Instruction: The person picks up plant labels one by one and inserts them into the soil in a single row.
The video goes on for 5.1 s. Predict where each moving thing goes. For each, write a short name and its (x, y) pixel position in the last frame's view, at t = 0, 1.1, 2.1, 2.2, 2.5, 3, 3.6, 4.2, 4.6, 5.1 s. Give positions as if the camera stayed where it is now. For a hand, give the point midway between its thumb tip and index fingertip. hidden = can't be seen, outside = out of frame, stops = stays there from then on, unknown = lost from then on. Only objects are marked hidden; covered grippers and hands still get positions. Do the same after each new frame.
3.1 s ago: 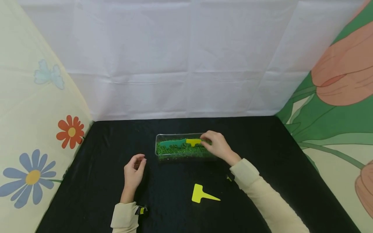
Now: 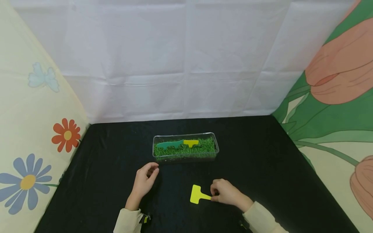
yellow T-shaped plant label: (199, 195) (200, 194) (197, 183) (196, 183) (195, 179) (196, 177) (196, 177) (195, 178) (195, 179) (197, 176)
left hand: (166, 168) (168, 169) (177, 170) (178, 170) (188, 171) (196, 176) (196, 178) (197, 177) (198, 178) (194, 175)
right hand: (220, 199) (220, 200) (216, 192) (216, 191) (214, 188) (213, 186) (210, 183) (202, 172) (201, 174) (205, 172)

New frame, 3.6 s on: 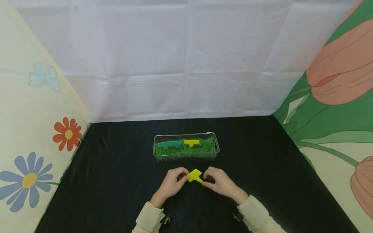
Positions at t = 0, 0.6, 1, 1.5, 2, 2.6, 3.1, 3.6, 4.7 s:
yellow T-shaped plant label: (196, 177) (196, 178) (196, 178) (197, 175) (202, 166) (207, 149) (206, 139) (206, 139) (204, 142)
left hand: (197, 177) (197, 177) (198, 177) (194, 175) (181, 170) (166, 165) (163, 165) stops
right hand: (210, 183) (203, 172) (202, 174) (206, 172) (212, 163) (219, 147) (219, 138) (219, 137) (216, 141)

